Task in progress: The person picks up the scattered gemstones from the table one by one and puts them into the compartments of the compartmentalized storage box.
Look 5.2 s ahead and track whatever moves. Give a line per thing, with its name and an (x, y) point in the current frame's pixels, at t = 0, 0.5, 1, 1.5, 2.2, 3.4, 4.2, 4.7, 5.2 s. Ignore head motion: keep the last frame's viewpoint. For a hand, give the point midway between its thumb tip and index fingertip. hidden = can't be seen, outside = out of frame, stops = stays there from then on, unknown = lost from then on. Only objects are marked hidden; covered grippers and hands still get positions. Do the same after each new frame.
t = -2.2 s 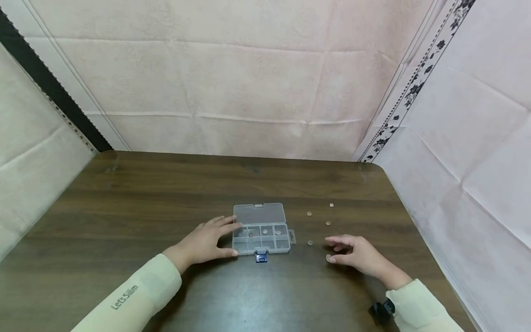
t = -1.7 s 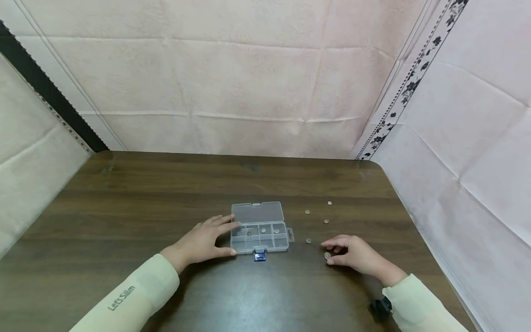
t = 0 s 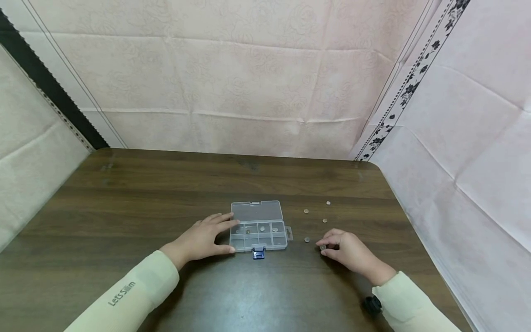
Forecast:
small round gemstone: (322, 248) (314, 239) (307, 231) (292, 226) (269, 222) hidden hidden hidden hidden
right hand: (317, 250) (312, 241) (305, 233) (291, 227) (266, 224) (240, 230) (235, 231) (234, 228) (236, 224)

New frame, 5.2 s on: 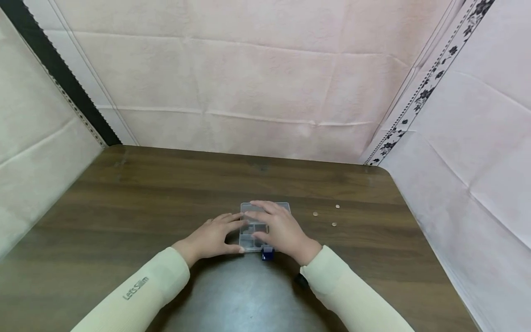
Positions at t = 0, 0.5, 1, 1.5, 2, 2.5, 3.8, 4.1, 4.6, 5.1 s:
right hand: (247, 225) (261, 223) (278, 218) (296, 212) (310, 210) (321, 211) (328, 218) (328, 221) stops

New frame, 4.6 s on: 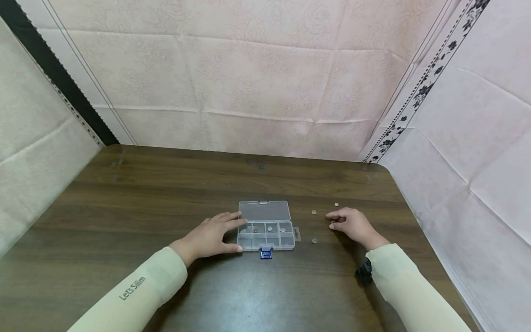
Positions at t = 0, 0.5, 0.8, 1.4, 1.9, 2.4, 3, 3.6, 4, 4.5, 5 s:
small round gemstone: (333, 222) (332, 223) (332, 222) (332, 221) (326, 217) hidden hidden hidden hidden hidden (288, 240)
right hand: (326, 221) (327, 222) (326, 223) (328, 221) (323, 217) (315, 218) (302, 227) (292, 233) (288, 237) (285, 240) (282, 235)

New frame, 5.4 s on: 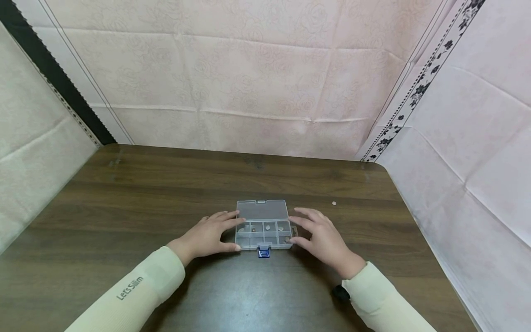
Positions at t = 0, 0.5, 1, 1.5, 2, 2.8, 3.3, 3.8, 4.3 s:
right hand: (288, 230) (303, 228) (311, 229) (311, 231) (310, 233) (307, 238) stops

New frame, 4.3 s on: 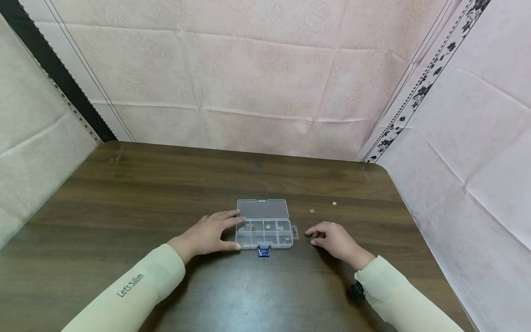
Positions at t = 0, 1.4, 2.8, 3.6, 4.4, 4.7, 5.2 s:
small round gemstone: (313, 238) hidden hidden hidden (270, 240) stops
right hand: (307, 238) (292, 233) (271, 240) (264, 236) (288, 219) (294, 213) (300, 207)

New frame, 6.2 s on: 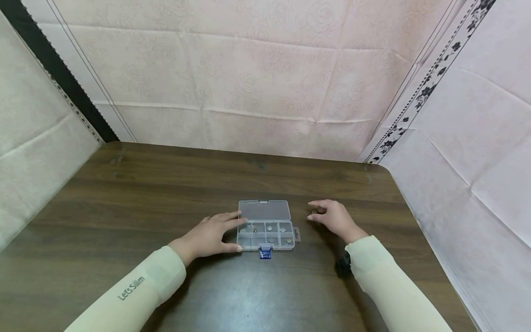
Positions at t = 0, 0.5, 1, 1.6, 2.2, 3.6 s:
small round gemstone: (314, 212) (314, 212) (314, 212) (314, 212) (313, 211) (297, 211)
right hand: (306, 211) (308, 212) (309, 212) (308, 212) (309, 211) (294, 212)

